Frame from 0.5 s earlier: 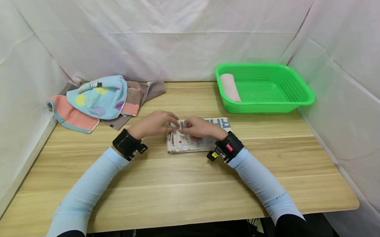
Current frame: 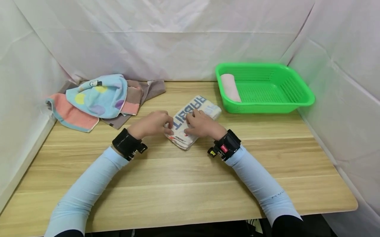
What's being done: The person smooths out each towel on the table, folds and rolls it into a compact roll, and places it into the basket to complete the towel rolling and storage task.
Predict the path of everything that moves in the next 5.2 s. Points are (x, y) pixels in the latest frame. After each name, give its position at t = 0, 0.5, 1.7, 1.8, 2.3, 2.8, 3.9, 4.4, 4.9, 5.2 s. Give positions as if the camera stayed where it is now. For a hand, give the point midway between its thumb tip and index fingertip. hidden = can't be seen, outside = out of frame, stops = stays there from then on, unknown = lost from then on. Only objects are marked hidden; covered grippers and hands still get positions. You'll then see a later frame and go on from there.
striped towel with RABBIT lettering: (189, 118) (188, 115) (195, 110) (195, 110) (183, 112) (183, 111) (190, 112) (187, 114) stops
left hand: (171, 132) (182, 141) (181, 129) (181, 129) (179, 130) (181, 133) (179, 131) stops

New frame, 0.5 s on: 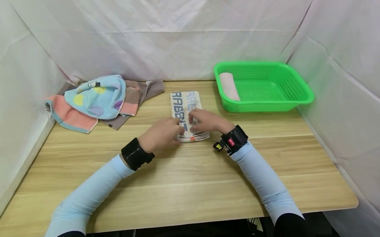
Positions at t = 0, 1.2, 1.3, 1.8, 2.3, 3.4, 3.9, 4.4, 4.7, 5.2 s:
striped towel with RABBIT lettering: (187, 115) (194, 110) (194, 110) (181, 112) (181, 111) (189, 112) (186, 114) (188, 113) (186, 114) (185, 115)
left hand: (181, 141) (180, 129) (180, 129) (178, 130) (180, 133) (178, 131) stops

